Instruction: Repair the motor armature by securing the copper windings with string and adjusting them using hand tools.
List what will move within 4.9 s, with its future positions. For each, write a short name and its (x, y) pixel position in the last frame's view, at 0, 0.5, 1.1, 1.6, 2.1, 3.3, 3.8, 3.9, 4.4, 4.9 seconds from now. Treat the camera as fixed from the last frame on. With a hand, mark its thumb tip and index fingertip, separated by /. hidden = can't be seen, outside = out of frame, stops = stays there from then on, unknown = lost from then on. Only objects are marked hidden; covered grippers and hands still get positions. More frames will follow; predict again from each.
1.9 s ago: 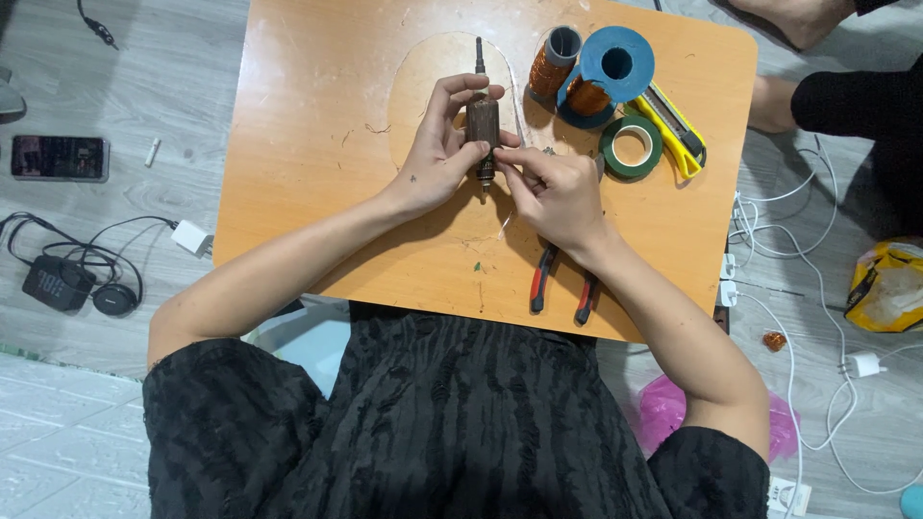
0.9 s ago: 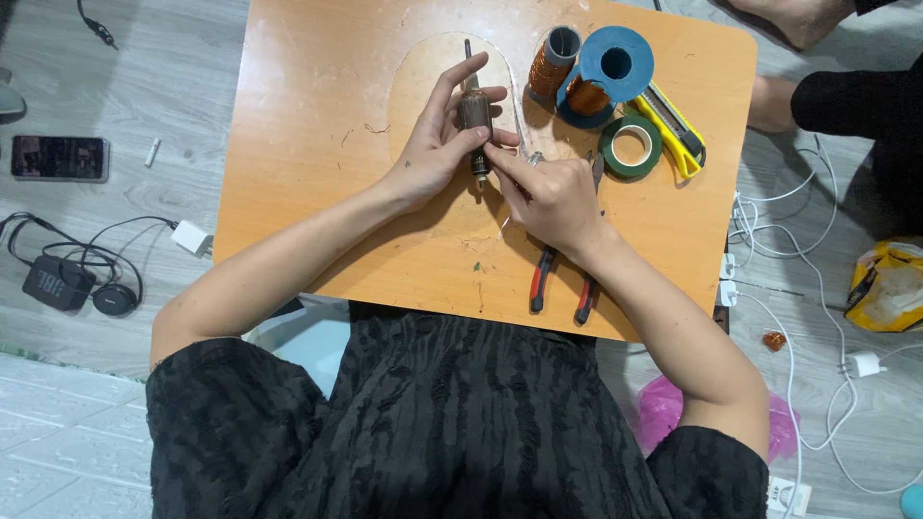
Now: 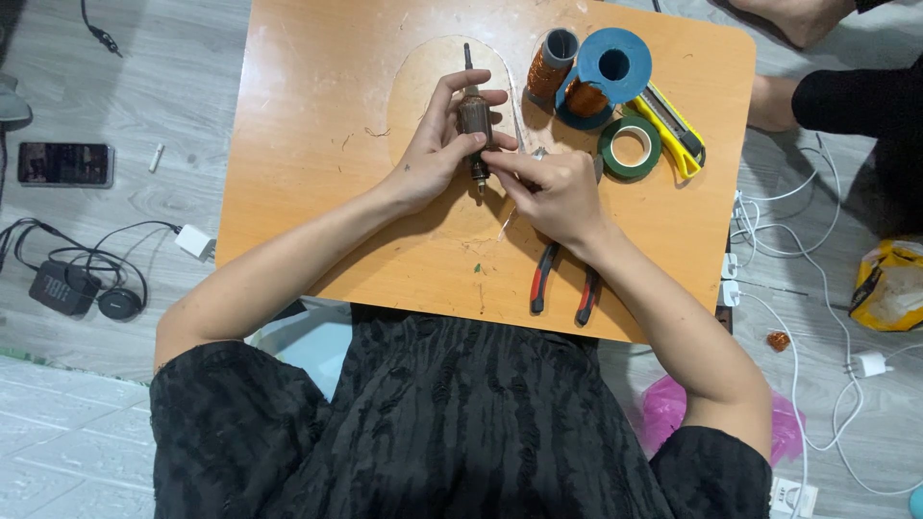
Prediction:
copper-wound motor armature: (475, 123) (476, 124) (479, 125) (482, 130) (483, 133) (486, 147) stops
left hand: (484, 134)/(487, 77) (484, 138)/(488, 82) (486, 143)/(487, 78) (483, 158)/(496, 84) (486, 159)/(502, 91) (481, 172)/(517, 110) (477, 177)/(518, 114) (478, 178)/(518, 116) (476, 171)/(509, 101) (478, 170)/(509, 103)
right hand: (497, 164)/(487, 157) (505, 151)/(493, 145) (497, 149)/(499, 145) (498, 154)/(503, 155) (498, 159)/(502, 161) (499, 153)/(504, 155) (510, 138)/(515, 139) (511, 134)/(518, 138) (514, 134)/(516, 135) (515, 142)/(513, 137)

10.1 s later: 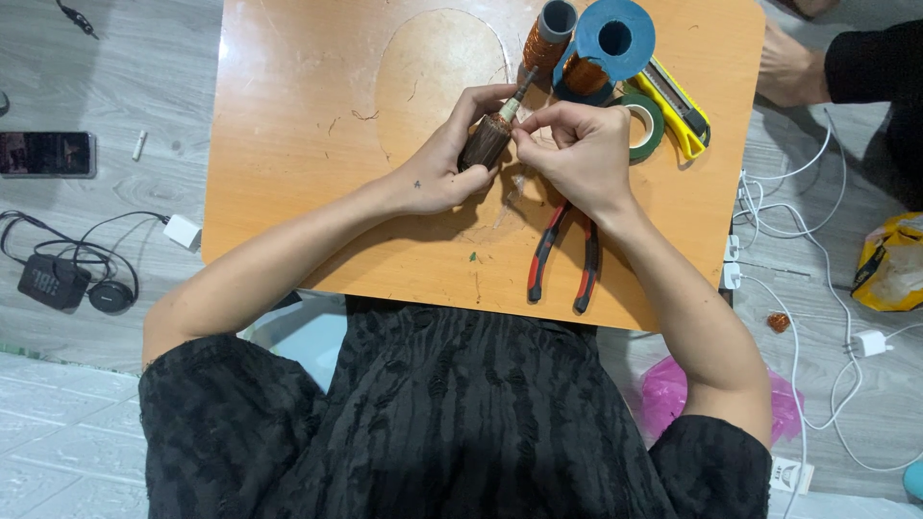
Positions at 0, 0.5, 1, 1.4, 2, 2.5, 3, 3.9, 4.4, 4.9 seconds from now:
copper-wound motor armature: (487, 141) (488, 144) (491, 141) (499, 139) (505, 135) (498, 142) (496, 141) (499, 143) (498, 138) (502, 133)
left hand: (486, 166)/(515, 92) (489, 166)/(517, 96) (506, 172)/(515, 88) (501, 166)/(512, 104) (508, 158)/(526, 105) (507, 142)/(518, 107) (504, 141)/(512, 109) (508, 145)/(516, 103) (509, 144)/(511, 104) (505, 152)/(511, 101)
right hand: (518, 126)/(521, 132) (516, 127)/(520, 130) (516, 123)/(522, 124) (520, 114)/(530, 114) (526, 111)/(533, 108) (518, 117)/(526, 121) (519, 123)/(519, 123) (531, 119)/(519, 122) (534, 123)/(522, 121) (530, 124)/(529, 122)

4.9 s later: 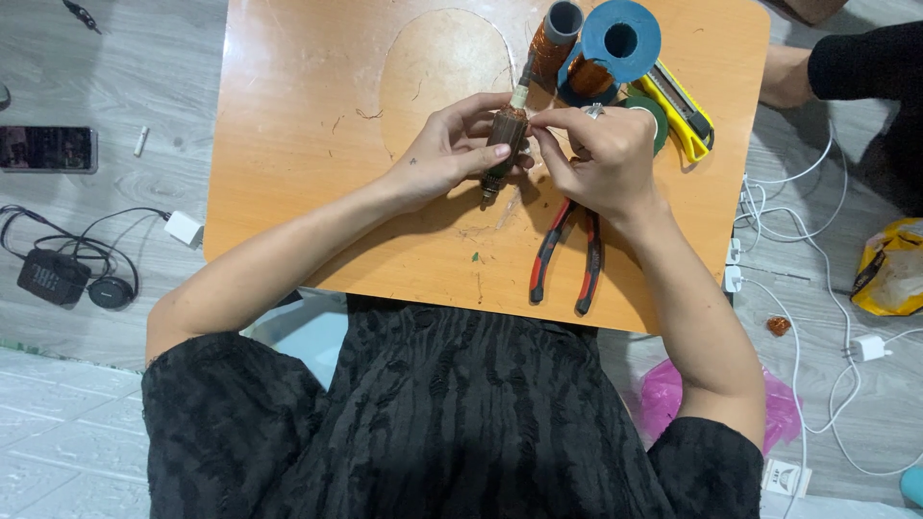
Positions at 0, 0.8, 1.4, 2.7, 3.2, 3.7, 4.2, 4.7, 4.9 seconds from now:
left hand: (509, 151)/(516, 101) (515, 164)/(516, 91) (518, 157)/(513, 75) (514, 162)/(520, 83) (515, 161)/(521, 86) (514, 163)/(522, 87) (514, 164)/(527, 104) (512, 162)/(520, 135) (516, 162)/(525, 144)
right hand: (535, 124)/(534, 121) (540, 116)/(538, 119) (515, 140)/(526, 139) (540, 115)/(531, 108) (531, 118)/(537, 110) stops

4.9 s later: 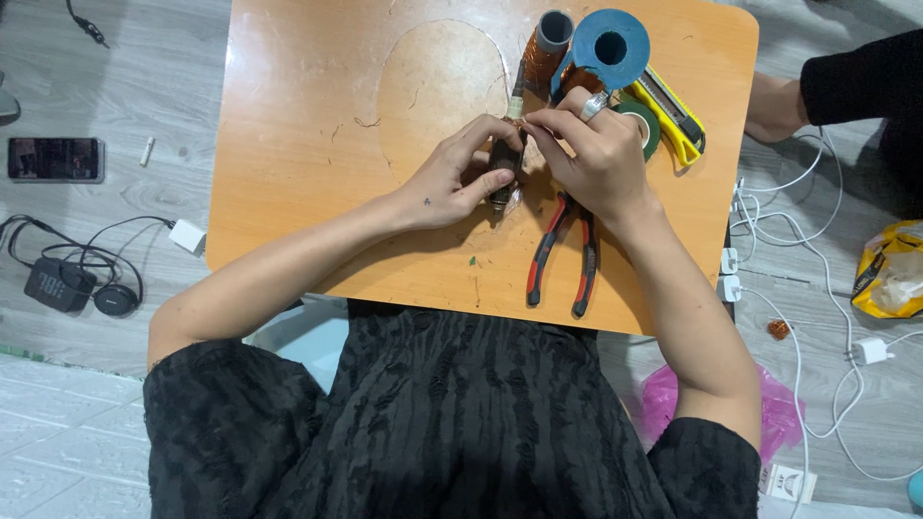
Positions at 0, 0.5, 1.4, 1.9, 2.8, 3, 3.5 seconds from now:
left hand: (512, 167)/(521, 149) (509, 172)/(509, 129) (515, 178)/(505, 86) (514, 178)/(501, 72) (509, 175)/(502, 71) (507, 168)/(498, 69) (504, 168)/(513, 89)
right hand: (527, 119)/(534, 116) (528, 122)/(535, 118) (526, 120)/(535, 119) (526, 122)/(533, 122) (523, 137)/(528, 121) (516, 147)/(529, 125) (506, 152)/(538, 127)

